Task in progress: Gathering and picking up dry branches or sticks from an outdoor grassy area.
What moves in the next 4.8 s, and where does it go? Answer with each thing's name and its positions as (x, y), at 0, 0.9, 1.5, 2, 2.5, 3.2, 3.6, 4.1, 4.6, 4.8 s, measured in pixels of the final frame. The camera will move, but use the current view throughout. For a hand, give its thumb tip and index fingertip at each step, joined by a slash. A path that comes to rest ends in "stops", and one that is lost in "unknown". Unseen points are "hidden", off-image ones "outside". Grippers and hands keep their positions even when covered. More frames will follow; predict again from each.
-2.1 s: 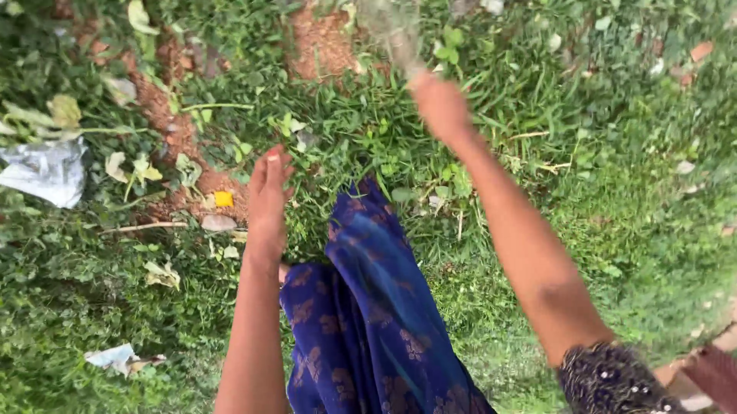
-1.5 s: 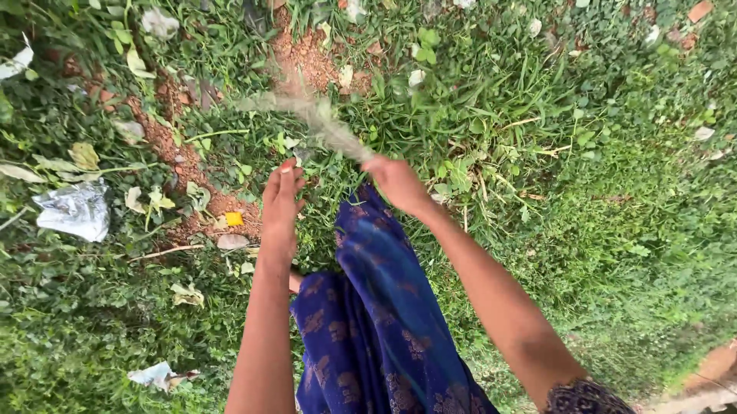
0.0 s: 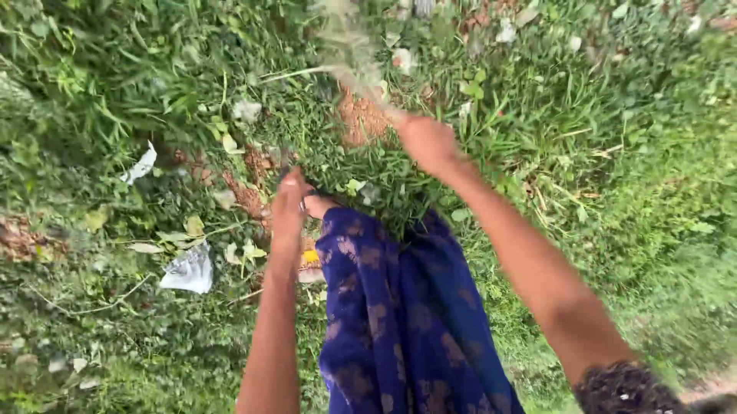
bundle of dry branched sticks: (359, 71) (272, 57) (218, 65) (278, 37) (173, 73) (120, 49) (106, 158) outside outside outside
left hand: (290, 177)/(297, 167) (237, 149)/(243, 143) (194, 146)/(212, 142) (193, 158)/(213, 149) (152, 197)/(169, 188) (110, 226)/(120, 209) (157, 216)/(170, 197) (187, 46)/(208, 37) outside (168, 1)/(211, 4)
right hand: (411, 122)/(416, 123) (357, 114)/(360, 104) (302, 112)/(299, 107) (303, 83)/(308, 91) (233, 140)/(237, 135) (200, 133)/(214, 129) (195, 157)/(204, 152) outside outside outside

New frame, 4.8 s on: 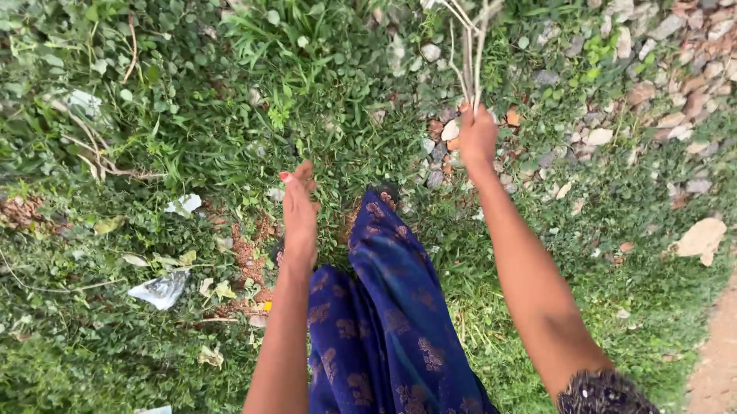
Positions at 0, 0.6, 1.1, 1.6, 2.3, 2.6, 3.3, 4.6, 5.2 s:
bundle of dry branched sticks: (472, 63) (461, 57) (460, 50) (457, 43) outside (254, 52) hidden hidden outside
left hand: (290, 175)/(307, 163) (291, 186)/(310, 173) (285, 177)/(306, 165) (282, 176)/(304, 163) (243, 206)/(268, 185) (227, 250)/(245, 224) (111, 262)/(139, 236) (105, 286)/(125, 264) (68, 285)/(94, 258)
right hand: (460, 105)/(459, 109) (450, 97)/(444, 100) (453, 96)/(447, 98) (451, 96)/(449, 96) (431, 35)/(433, 43) (264, 71)/(275, 69) (269, 13)/(280, 10) unknown

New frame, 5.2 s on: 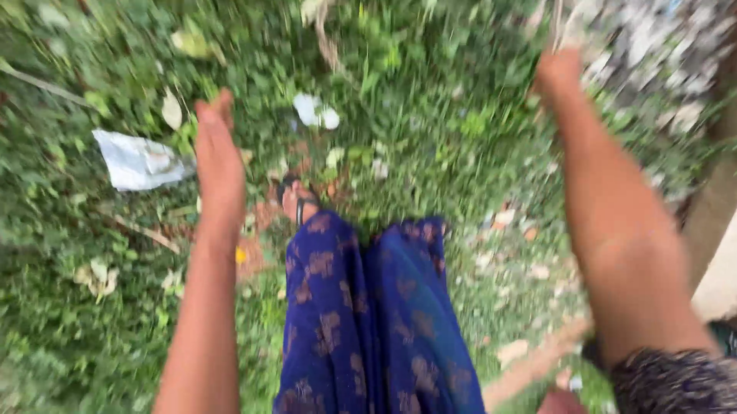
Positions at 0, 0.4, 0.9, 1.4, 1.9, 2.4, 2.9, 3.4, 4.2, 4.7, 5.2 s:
bundle of dry branched sticks: (558, 23) (563, 36) (337, 49) (405, 24) outside (305, 78) (416, 129) (315, 98) (371, 126) (242, 218) (183, 101)
left hand: (208, 115)/(226, 97) (232, 144)/(250, 127) (203, 163)/(233, 137) (150, 215)/(188, 182) (140, 235)/(180, 203) (125, 222)/(165, 188) (148, 245)/(187, 211) (189, 307)/(214, 263) (226, 366)/(245, 325) (146, 382)/(173, 334) (149, 394)/(175, 349)
right hand: (541, 57)/(543, 62) (540, 77)/(541, 74) (364, 117)/(366, 118) (421, 88)/(428, 89) (432, 57)/(430, 68) (315, 132)/(303, 133) (385, 171)/(379, 167) (332, 161)/(310, 144) (399, 139)/(404, 141) (294, 240)/(298, 246) (222, 118)/(220, 126)

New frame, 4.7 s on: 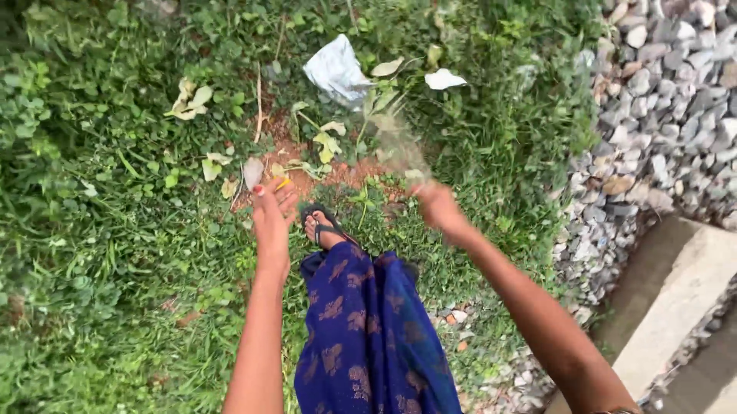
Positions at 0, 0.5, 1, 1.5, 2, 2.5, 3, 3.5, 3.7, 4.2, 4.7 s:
bundle of dry branched sticks: (400, 149) (426, 72) (356, 140) (469, 34) (587, 17) (397, 258) (441, 149) (395, 155) (401, 151) (420, 139) (466, 107)
left hand: (258, 188)/(280, 179) (227, 204)/(253, 194) (258, 194)/(278, 183) (326, 214)/(335, 202) (453, 232)/(453, 214) (405, 287)/(400, 263) (409, 325)/(411, 296) (393, 332)/(394, 302) (398, 325)/(401, 295) (400, 283)/(400, 258) (424, 251)/(419, 231)
right hand: (421, 186)/(412, 195) (433, 96)/(426, 98) (388, 159)/(380, 164) (472, 71)/(464, 83) (577, 48)/(562, 51) (424, 240)/(424, 245) (459, 175)/(448, 177) (411, 167)/(409, 169) (449, 94)/(447, 108) (423, 151)/(419, 159) (484, 132)/(482, 139)

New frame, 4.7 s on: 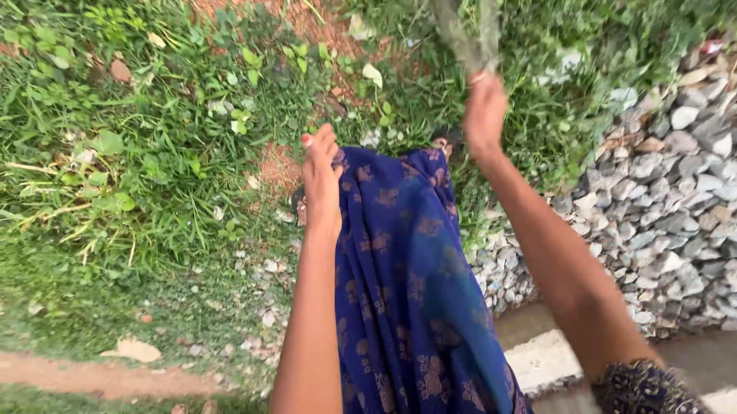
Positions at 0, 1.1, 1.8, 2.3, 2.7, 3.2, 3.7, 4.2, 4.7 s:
bundle of dry branched sticks: (474, 40) (453, 46) (420, 77) (407, 37) (264, 114) (306, 49) (309, 41) (195, 86) outside
left hand: (306, 140)/(326, 127) (302, 133)/(322, 123) (219, 154)/(255, 140) (214, 164)/(250, 149) (174, 186)/(203, 170) (148, 207)/(190, 186) (129, 203)/(174, 176) (168, 176)/(201, 157) (230, 100)/(236, 93)
right hand: (471, 83)/(464, 92) (449, 97)/(438, 105) (443, 122)/(431, 130) (413, 89)/(396, 92) (299, 144)/(294, 150) (318, 85)/(312, 95) (315, 78)/(298, 84) (210, 103)/(207, 112) outside

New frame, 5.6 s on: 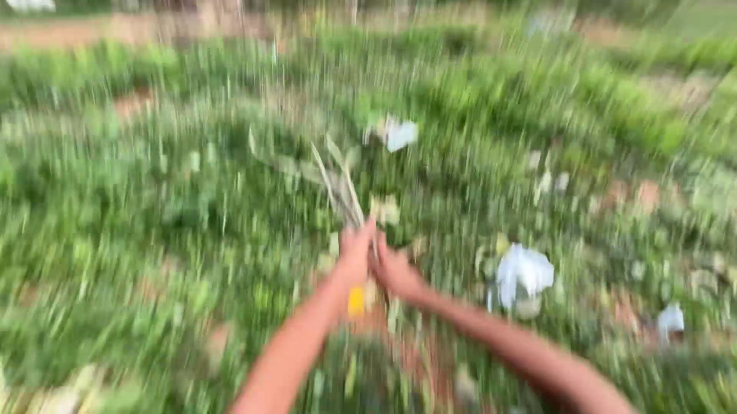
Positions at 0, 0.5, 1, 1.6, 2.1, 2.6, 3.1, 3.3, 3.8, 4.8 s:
bundle of dry branched sticks: (346, 198) (326, 202) (357, 207) (356, 213) (364, 220) (320, 203) (308, 203) (311, 207) (328, 205) (349, 205)
left hand: (371, 226)/(371, 231) (347, 217)/(345, 225) (372, 220)/(371, 232) (366, 229)/(363, 240) (373, 234)/(370, 246) (334, 227)/(341, 233) (326, 220)/(340, 226) (325, 220)/(340, 223) (329, 218)/(340, 240) (355, 218)/(375, 217)
right hand: (371, 268)/(383, 242) (511, 231)/(510, 228) (512, 261)/(509, 257) (537, 204)/(532, 199) (513, 263)/(507, 257) (341, 248)/(339, 238) (344, 254)/(337, 263) (360, 256)/(354, 260) (358, 253)/(358, 258) (364, 240)/(359, 244)

